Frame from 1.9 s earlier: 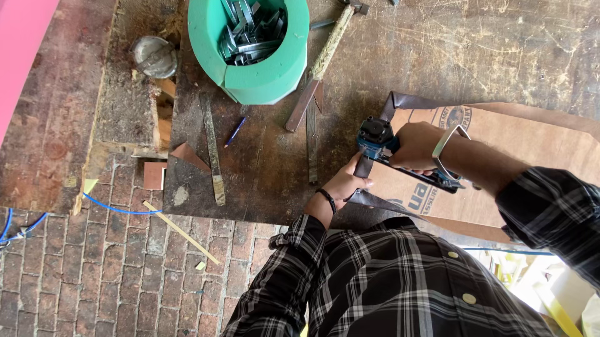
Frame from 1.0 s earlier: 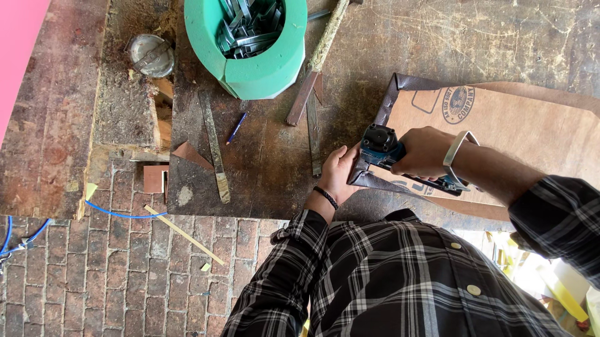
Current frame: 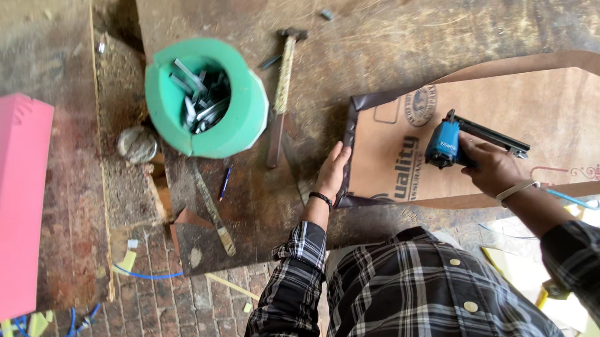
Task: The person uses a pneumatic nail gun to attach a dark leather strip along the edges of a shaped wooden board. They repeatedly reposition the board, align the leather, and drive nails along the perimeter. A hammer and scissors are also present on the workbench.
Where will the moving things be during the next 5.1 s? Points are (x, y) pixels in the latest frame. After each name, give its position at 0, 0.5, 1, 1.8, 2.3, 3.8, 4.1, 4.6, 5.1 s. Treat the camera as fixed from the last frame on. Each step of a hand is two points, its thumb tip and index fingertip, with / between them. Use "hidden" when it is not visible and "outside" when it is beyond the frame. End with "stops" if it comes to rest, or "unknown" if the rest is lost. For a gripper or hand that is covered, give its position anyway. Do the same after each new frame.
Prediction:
blue pneumatic nail gun: (461, 145) (491, 155) stops
leather-covered wooden board: (511, 126) (462, 164) (474, 151) (518, 128) (506, 139) (529, 129) (528, 121) stops
brass-handled scissors: hidden outside outside (461, 173) (408, 190) (415, 176) (400, 135) (402, 37) (399, 36)
wooden-handled hammer: (282, 94) (282, 94) (282, 94) (282, 94) (282, 94) (282, 94) (282, 94) (292, 71) (378, 101)
left hand: (345, 149)/(340, 145) (301, 168)/(296, 170) (374, 155)/(366, 144) (330, 159)/(320, 158) (337, 163)/(336, 161) (390, 102)/(379, 87) (329, 102)/(331, 101) (293, 127)/(273, 118) (402, 168)/(383, 162)
right hand: (462, 171)/(458, 134) (539, 153)/(543, 146) outside (449, 197)/(454, 207) (411, 205)/(424, 221) (397, 193)/(410, 197) (407, 154)/(409, 173) (397, 73)/(406, 80) (359, 110)/(356, 108)

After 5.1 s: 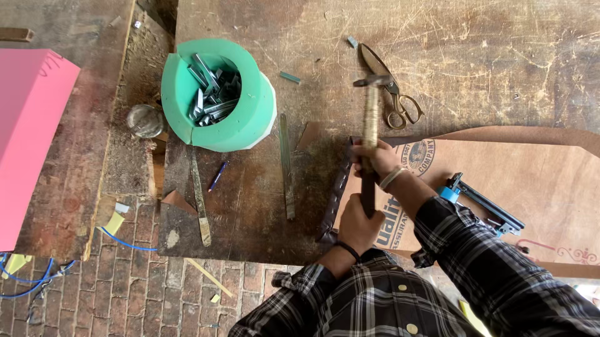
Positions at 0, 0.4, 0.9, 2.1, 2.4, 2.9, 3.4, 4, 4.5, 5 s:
leather-covered wooden board: (511, 192) (507, 185) (503, 191) (541, 202) (522, 175) (571, 186) (583, 186) (586, 186) (579, 182) (546, 179)
wooden-handled hammer: (369, 140) (397, 205) (390, 215) outside outside outside outside outside outside outside
left hand: (382, 207)/(367, 197) (361, 217)/(354, 217) (360, 215)/(353, 215) (557, 258)/(558, 244) outside outside outside outside outside outside
right hand: (352, 144)/(353, 141) (391, 215)/(398, 191) (385, 214)/(394, 213) outside outside outside outside outside outside outside

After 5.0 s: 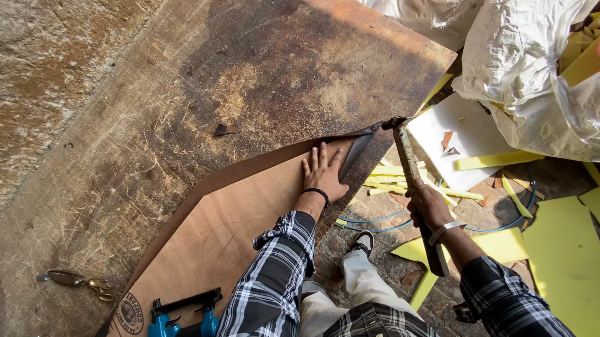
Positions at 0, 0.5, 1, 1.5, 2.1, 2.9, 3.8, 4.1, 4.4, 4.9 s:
blue pneumatic nail gun: (183, 318) (183, 318) (183, 318) (183, 318) (183, 318) (197, 313) (251, 271) (306, 235) (302, 231) (317, 164)
leather-covered wooden board: (230, 225) (232, 217) (243, 202) (238, 204) (241, 215) (210, 253) (210, 253) (237, 227) (246, 215) (177, 181)
wooden-handled hammer: (415, 190) (410, 179) (398, 165) (396, 165) (384, 189) outside outside stops
left hand: (339, 189)/(336, 151) (370, 137)/(344, 106) (369, 148)/(343, 110) (367, 149)/(342, 111) (349, 146)/(336, 116) outside (202, 268)/(191, 257) (216, 191)/(203, 179) (209, 180)/(206, 182) (162, 176)/(154, 180)
right hand: (418, 177)/(406, 196) (410, 178)/(400, 192) (399, 174)/(404, 187) (398, 172)/(398, 184) (372, 202)/(381, 206) (224, 325)/(217, 305) (263, 290)/(271, 267) (318, 259)/(322, 238) (320, 251)/(316, 231) (327, 185)/(326, 163)

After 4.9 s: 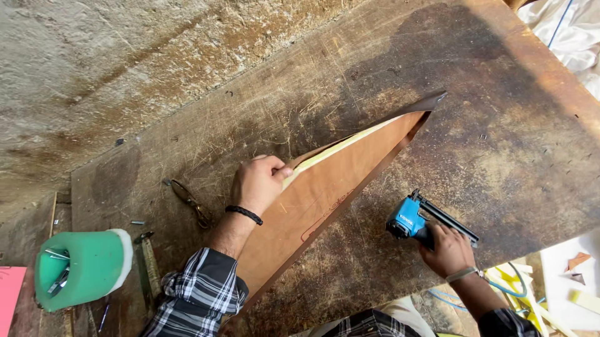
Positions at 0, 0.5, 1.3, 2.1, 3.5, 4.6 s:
blue pneumatic nail gun: (424, 223) (401, 230) (401, 230) (338, 209) (394, 222) (361, 207)
leather-covered wooden board: (314, 192) (295, 208) (293, 201) (291, 225) (313, 205) (310, 207)
left hand: (289, 169)/(282, 169) (293, 174)/(316, 163) (305, 187)/(308, 151) (307, 195)/(314, 151) (332, 176)/(318, 156) (314, 178)/(313, 154)
right hand: (419, 244)/(428, 222) (322, 179)/(318, 199) (358, 212)/(374, 205) (341, 227)/(346, 220) (332, 172)/(329, 167) (353, 210)/(355, 201)

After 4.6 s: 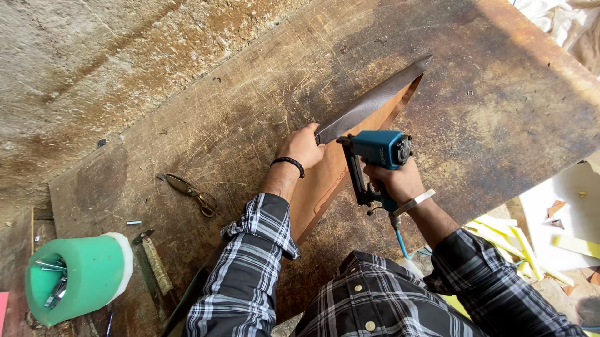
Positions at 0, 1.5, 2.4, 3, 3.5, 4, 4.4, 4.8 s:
blue pneumatic nail gun: (379, 164) (389, 189) (389, 189) (386, 175) (403, 110) (383, 160) (352, 183) (364, 148)
leather-covered wooden board: (328, 168) (338, 164) (350, 145) (342, 158) (348, 154) (349, 142) (337, 153) (335, 160)
left hand: (323, 148)/(318, 126) (345, 142)/(335, 116) (356, 137)/(341, 100) (338, 141)/(329, 97) (338, 145)/(332, 98) (340, 160)/(325, 123) (321, 167)/(315, 128) (321, 173)/(316, 129)
right hand: (368, 172)/(367, 164) (366, 132)/(352, 149) (372, 116)/(358, 121) (387, 194)/(391, 178) (387, 129)/(390, 125) (378, 181)/(382, 176) (356, 197)/(363, 192) (367, 163)/(375, 150)

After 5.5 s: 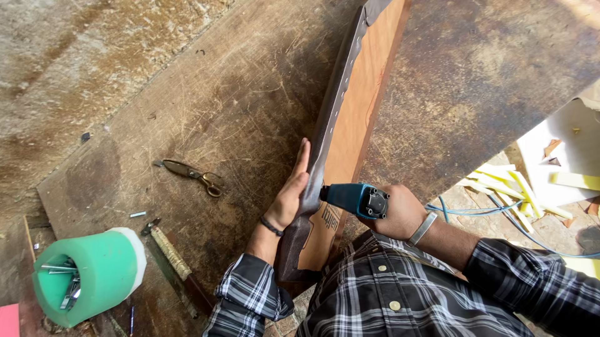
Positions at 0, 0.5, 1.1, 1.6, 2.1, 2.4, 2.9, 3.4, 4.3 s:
blue pneumatic nail gun: (356, 201) (355, 149) (338, 192) (330, 234) (328, 214) (324, 236) (317, 255) (335, 234) (429, 172)
leather-covered wooden board: (347, 122) (340, 124) (339, 131) (335, 139) (336, 138) (327, 154) (319, 162) (319, 152) (365, 132)
left hand: (304, 179)/(304, 148) (311, 184)/(297, 142) (322, 206)/(294, 154) (299, 219)/(286, 178) (303, 222)/(289, 173) (297, 235)/(286, 184) (264, 212)/(282, 185) (261, 207)/(281, 182) (356, 160)/(341, 104)
right hand: (364, 222)/(370, 211) (359, 164)/(370, 153) (346, 206)/(360, 199) (340, 246)/(353, 238) (335, 224)/(350, 207) (331, 246)/(343, 231) (327, 270)/(342, 262) (343, 249)/(358, 238) (423, 183)/(415, 160)

